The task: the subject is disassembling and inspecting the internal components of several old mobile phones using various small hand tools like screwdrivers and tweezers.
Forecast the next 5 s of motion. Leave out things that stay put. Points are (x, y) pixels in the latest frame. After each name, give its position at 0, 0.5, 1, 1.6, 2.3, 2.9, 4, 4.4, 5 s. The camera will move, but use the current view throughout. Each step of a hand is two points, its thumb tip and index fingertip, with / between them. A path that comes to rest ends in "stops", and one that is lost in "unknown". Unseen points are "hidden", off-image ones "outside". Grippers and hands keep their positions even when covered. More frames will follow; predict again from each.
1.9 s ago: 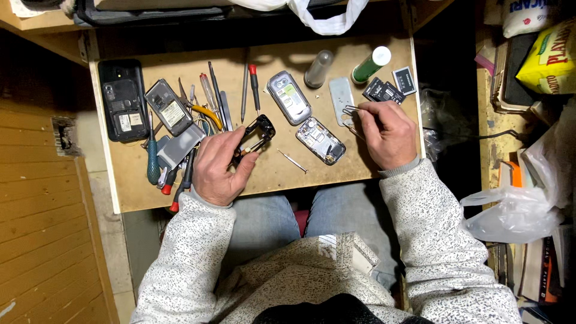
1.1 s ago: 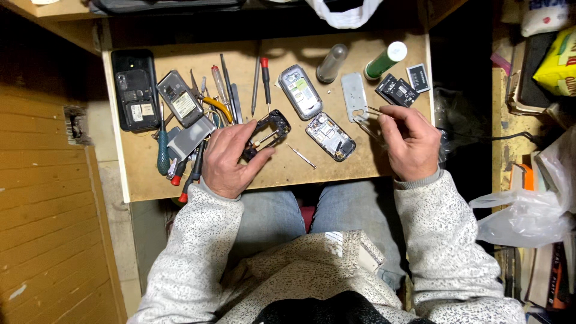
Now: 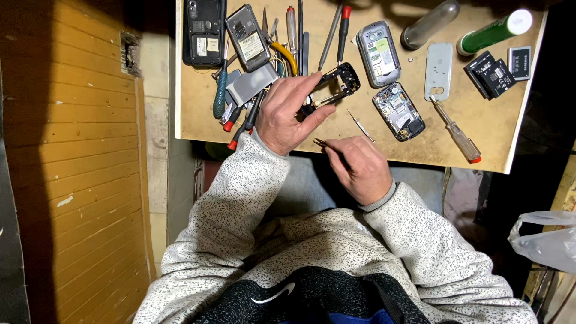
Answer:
black plastic phone midframe: (329, 91) (329, 92) (331, 92) (332, 90) (334, 94) (337, 102) (348, 115) (358, 111) (363, 110)
metal tweezers: (323, 144) (326, 143) (474, 78) (464, 69) (438, 132) (478, 114) (461, 115) stops
left hand: (336, 112)/(324, 75) (334, 115)/(322, 78) (339, 113)/(327, 77) (341, 110)/(329, 73) (342, 116)/(329, 78) (340, 125)/(333, 83) (349, 146)/(346, 82) (343, 137)/(335, 93) (341, 131)/(339, 84)
right hand: (325, 147)/(323, 139) (327, 147)/(324, 141) (475, 80)/(474, 75) (467, 75)/(464, 69) (434, 134)/(441, 120) (478, 119)/(480, 111) (368, 112)/(366, 103) (380, 112)/(377, 108) (384, 116)/(383, 104)

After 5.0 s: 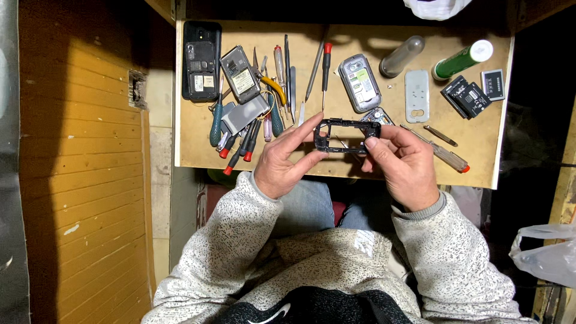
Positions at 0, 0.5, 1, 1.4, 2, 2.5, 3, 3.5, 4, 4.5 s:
black plastic phone midframe: (347, 136) (347, 138) (346, 140) (343, 140) (345, 139) (344, 144) (339, 143) (341, 140) (340, 141) (343, 174)
left hand: (327, 155)/(322, 114) (321, 152)/(318, 117) (318, 152)/(324, 123) (314, 141)/(322, 124) (311, 140)/(317, 126) (315, 147)/(325, 134) (308, 144)/(319, 133) (305, 146)/(308, 120) (307, 146)/(310, 123) (335, 195)/(325, 160)
right hand: (367, 140)/(367, 129) (373, 148)/(372, 124) (372, 145)/(371, 128) (370, 145)/(366, 130) (367, 147)/(366, 132) (367, 149)/(371, 131) (367, 152)/(372, 125) (370, 148)/(377, 122) (372, 145)/(373, 125) (371, 172)/(368, 152)

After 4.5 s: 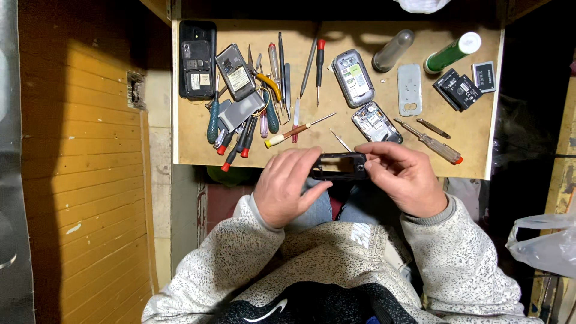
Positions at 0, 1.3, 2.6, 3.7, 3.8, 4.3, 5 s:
black plastic phone midframe: (338, 167) (290, 103) (279, 102) stops
metal tweezers: (434, 128) (434, 128) hidden (439, 121) (429, 129) (400, 137) (374, 139)
screwdriver with brown, white and yellow handle: (297, 131) (330, 125) (320, 121) stops
left hand: (332, 188)/(321, 154) (323, 131)/(307, 131) (334, 147)/(325, 151) (356, 159)/(355, 154) (356, 158)/(354, 153) (355, 162)/(351, 154) (354, 162)/(351, 152)
right hand: (367, 166)/(363, 146) (342, 151)/(349, 146) (390, 140)/(390, 130) (445, 133)/(449, 130) (446, 139)/(445, 135) (416, 139)/(410, 135) (396, 139)/(394, 133)

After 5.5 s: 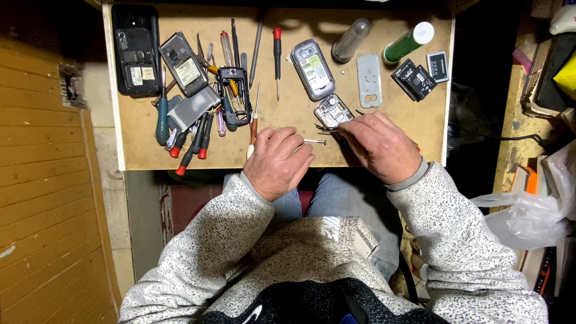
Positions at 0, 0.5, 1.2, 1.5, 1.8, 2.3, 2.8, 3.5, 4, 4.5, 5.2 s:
metal tweezers: (331, 131) (335, 129) (388, 79) (404, 93) (406, 116) stops
phone body with exposed circuit board: (336, 115) (336, 115) (336, 115) (336, 115) (336, 115) (339, 120) (335, 116) (338, 130) (330, 124) (332, 126) (330, 120)
left hand: (314, 156)/(313, 149) (315, 157)/(314, 149) (316, 156)/(313, 147) (315, 155)/(315, 148) (313, 149)/(316, 141) (288, 134)/(287, 130) (325, 164)/(325, 155) (331, 135)/(335, 122) (313, 122)/(323, 110) (316, 119)/(323, 123) (313, 117)/(319, 119)
right hand: (344, 133)/(339, 126) (349, 131)/(346, 125) (399, 88)/(396, 86) (412, 102)/(410, 95) (414, 120)/(414, 115) (340, 145)/(358, 125) (333, 140)/(357, 120) (330, 152)/(357, 137) (345, 140)/(341, 130) (350, 139)/(340, 127) (343, 150)/(344, 127)

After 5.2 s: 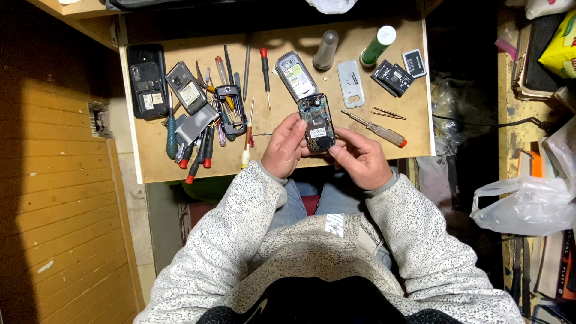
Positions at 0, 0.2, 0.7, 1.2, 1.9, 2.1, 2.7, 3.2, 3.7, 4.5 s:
phone body with exposed circuit board: (317, 122) (316, 122) (316, 122) (316, 121) (320, 125) (320, 125) (318, 129) (320, 131) (317, 131) (325, 139)
clear tester screwdriver with red cap: (374, 128) (374, 128) (374, 128) (374, 128) (374, 128) (374, 128) (374, 128) (374, 128) (374, 118) (393, 124)
left hand: (302, 122)/(308, 123) (303, 122)/(309, 124) (303, 123)/(309, 129) (303, 123)/(307, 129) (306, 126)/(310, 134) (308, 127)/(314, 128) (309, 131)/(322, 130) (306, 129)/(321, 126) (330, 149)/(316, 107) (332, 158)/(328, 124)
right hand: (332, 148)/(330, 127) (333, 147)/(331, 126) (334, 145)/(328, 125) (335, 145)/(328, 126) (333, 146)/(327, 127) (332, 144)/(324, 127) (328, 149)/(322, 130) (324, 150)/(322, 134) (373, 132)/(374, 122) (390, 140)/(388, 129)

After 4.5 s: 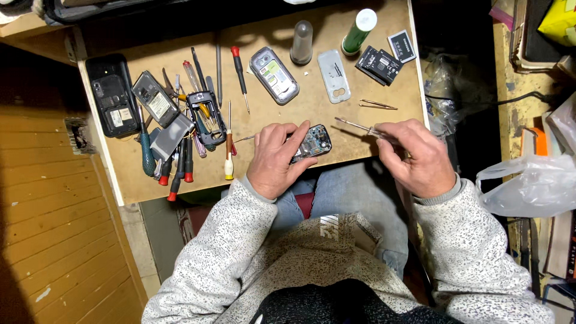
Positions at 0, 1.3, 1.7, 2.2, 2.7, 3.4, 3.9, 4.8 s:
clear tester screwdriver with red cap: (373, 132) (365, 147) (368, 147) (366, 150) (343, 147) (341, 141) (360, 131) (368, 142)
right hand: (378, 138)/(375, 127) (371, 149)/(365, 142) (375, 153)/(369, 144) (373, 155)/(367, 148) (354, 159)/(362, 154) (358, 149)/(358, 144) (375, 133)/(374, 132) (377, 147)/(368, 137)

